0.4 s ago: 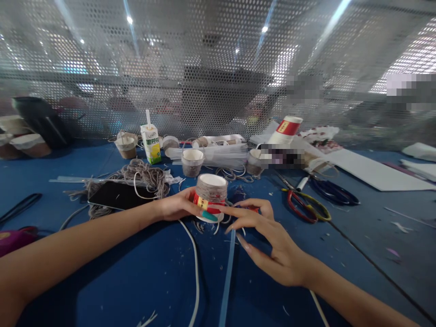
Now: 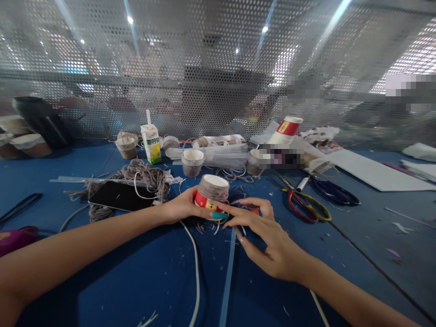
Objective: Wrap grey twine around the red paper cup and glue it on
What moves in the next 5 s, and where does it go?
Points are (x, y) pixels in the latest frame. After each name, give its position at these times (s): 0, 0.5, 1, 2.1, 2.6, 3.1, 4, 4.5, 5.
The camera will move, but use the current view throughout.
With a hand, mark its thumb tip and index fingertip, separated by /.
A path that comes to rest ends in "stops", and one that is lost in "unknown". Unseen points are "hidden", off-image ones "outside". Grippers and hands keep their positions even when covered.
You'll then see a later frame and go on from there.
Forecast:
red paper cup wrapped in grey twine: (212, 197) (212, 194) (211, 193) (213, 196) (206, 186) (209, 195) (207, 190) stops
blue hot glue gun: (240, 203) (240, 203) (240, 203) (240, 203) (240, 203) (247, 214) (257, 196) (279, 219) (273, 206)
left hand: (220, 216)/(222, 195) (224, 210)/(214, 192) (224, 210)/(212, 192) (217, 211)/(222, 195) (206, 203)/(216, 190) (210, 209)/(219, 195) (202, 201)/(212, 190) (206, 203)/(214, 192) (207, 203)/(217, 192)
right hand: (247, 230)/(232, 226) (241, 230)/(223, 223) (239, 234)/(223, 233) (251, 230)/(236, 232) (257, 210)/(261, 201) (260, 232)/(260, 220) (263, 211)/(254, 200) (257, 222)/(257, 223) (261, 207)/(256, 202)

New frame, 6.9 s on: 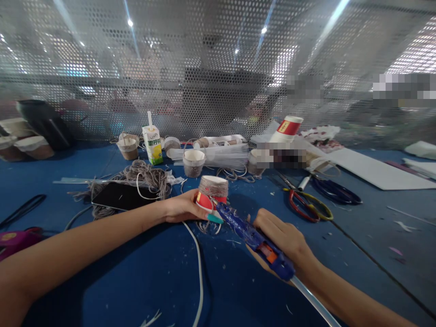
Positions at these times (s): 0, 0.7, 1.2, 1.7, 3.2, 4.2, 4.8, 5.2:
blue hot glue gun: (255, 239) (259, 239) (264, 239) (264, 235) (242, 215) stops
left hand: (215, 218)/(223, 203) (211, 216)/(219, 203) (206, 216)/(224, 196) (203, 216)/(221, 197) (214, 212)/(220, 193) (212, 216)/(224, 195) (210, 216)/(223, 199) (213, 217)/(225, 199)
right hand: (256, 225)/(261, 239) (257, 225)/(266, 240) (261, 221)/(269, 238) (262, 224)/(273, 238) (250, 239)/(255, 241) (264, 196)/(264, 205) (261, 200)/(264, 211) (258, 208)/(262, 220)

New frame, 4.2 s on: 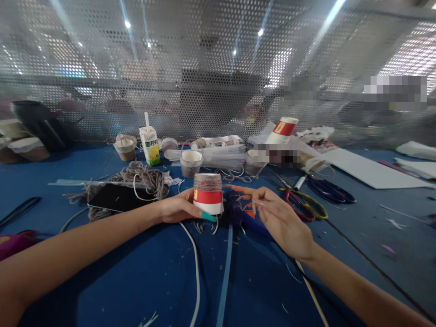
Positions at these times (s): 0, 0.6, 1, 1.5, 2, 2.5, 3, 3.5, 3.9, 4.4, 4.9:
left hand: (208, 216)/(221, 195) (207, 217)/(220, 200) (210, 217)/(222, 199) (208, 215)/(219, 196) (207, 207)/(217, 194) (208, 206)/(217, 195) (204, 206)/(217, 195) (206, 204)/(217, 196) (209, 210)/(222, 201) (217, 219)/(222, 202) (226, 218)/(218, 196)
right hand: (259, 196)/(260, 205) (257, 200)/(259, 210) (254, 208)/(258, 220) (253, 215)/(251, 226) (245, 226)/(246, 234) (245, 224)/(245, 232) (253, 212)/(255, 226) (260, 209)/(258, 226) (256, 217)/(254, 229) (246, 226)/(245, 231) (243, 233)/(236, 232)

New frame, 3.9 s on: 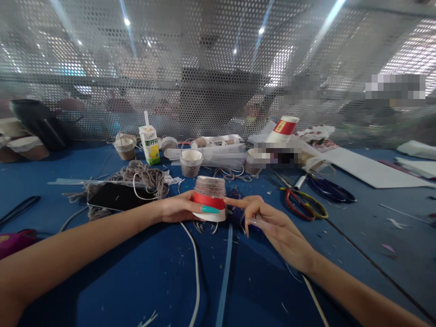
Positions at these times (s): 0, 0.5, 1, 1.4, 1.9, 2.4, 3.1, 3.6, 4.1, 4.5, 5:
left hand: (209, 209)/(222, 200) (217, 218)/(222, 201) (226, 217)/(218, 195) (228, 219)/(215, 198) (227, 219)/(215, 197) (228, 218)/(215, 200) (226, 217)/(216, 202) (221, 207)/(222, 202) (218, 210)/(220, 203) (212, 209)/(220, 206) (215, 219)/(222, 202)
right hand: (256, 216)/(254, 229) (246, 225)/(245, 230) (243, 232)/(236, 231) (236, 235)/(229, 233) (236, 237)/(234, 235) (237, 232)/(239, 230) (230, 230)/(232, 223) (230, 226)/(234, 217) (235, 234)/(240, 232) (234, 232)/(238, 222) (232, 242)/(238, 233)

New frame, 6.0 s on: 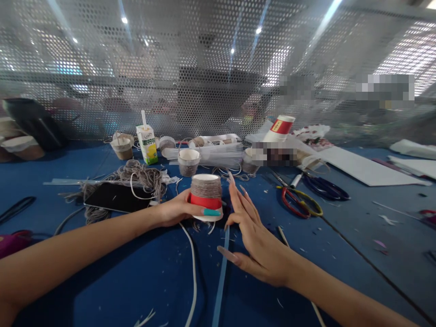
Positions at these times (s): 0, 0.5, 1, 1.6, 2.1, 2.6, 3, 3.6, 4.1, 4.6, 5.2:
red paper cup wrapped in grey twine: (206, 197) (202, 188) (204, 188) (203, 187) (204, 190) (203, 191) (206, 195) stops
blue hot glue gun: (231, 209) (231, 209) (245, 220) (243, 206) (265, 216) (258, 232) (251, 238) (248, 238) (250, 237) (254, 237) (258, 237)
left hand: (212, 214)/(218, 198) (205, 204)/(211, 188) (204, 195)/(213, 188) (205, 198)/(213, 189) (206, 198)/(214, 195) (209, 205)/(213, 193) (217, 219)/(219, 198) (217, 222)/(219, 199) (217, 222)/(220, 200) (212, 217)/(220, 200) (206, 216)/(218, 199)
right hand: (226, 249)/(229, 231) (249, 200)/(253, 199) (257, 227)/(254, 217) (251, 214)/(251, 211) (258, 216)/(257, 213) (244, 230)/(245, 225) (243, 230)/(250, 237) (247, 231)/(255, 238) (247, 232)/(258, 241) (249, 228)/(261, 240) (252, 226)/(262, 239)

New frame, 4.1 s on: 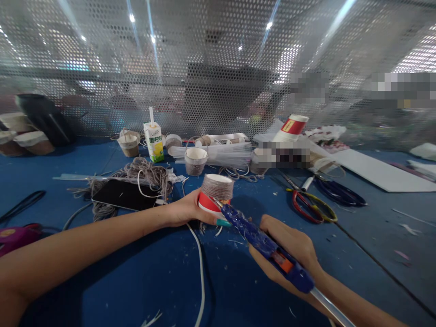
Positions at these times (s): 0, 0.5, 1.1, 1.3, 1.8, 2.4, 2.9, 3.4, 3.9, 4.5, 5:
blue hot glue gun: (264, 244) (270, 245) (275, 245) stops
left hand: (225, 225)/(228, 201) (221, 220)/(228, 201) (214, 218)/(226, 200) (212, 217)/(225, 199) (214, 218)/(226, 200) (214, 216)/(225, 197) (212, 214)/(225, 197) (207, 210)/(223, 198) stops
right hand: (257, 236)/(270, 247) (260, 233)/(273, 246) (263, 231)/(274, 246) (263, 230)/(275, 245) (264, 231)/(279, 248) (263, 230)/(276, 246) (264, 231)/(278, 246) (265, 232)/(278, 247) (266, 232)/(279, 249) (264, 232)/(279, 248) (264, 232)/(276, 247)

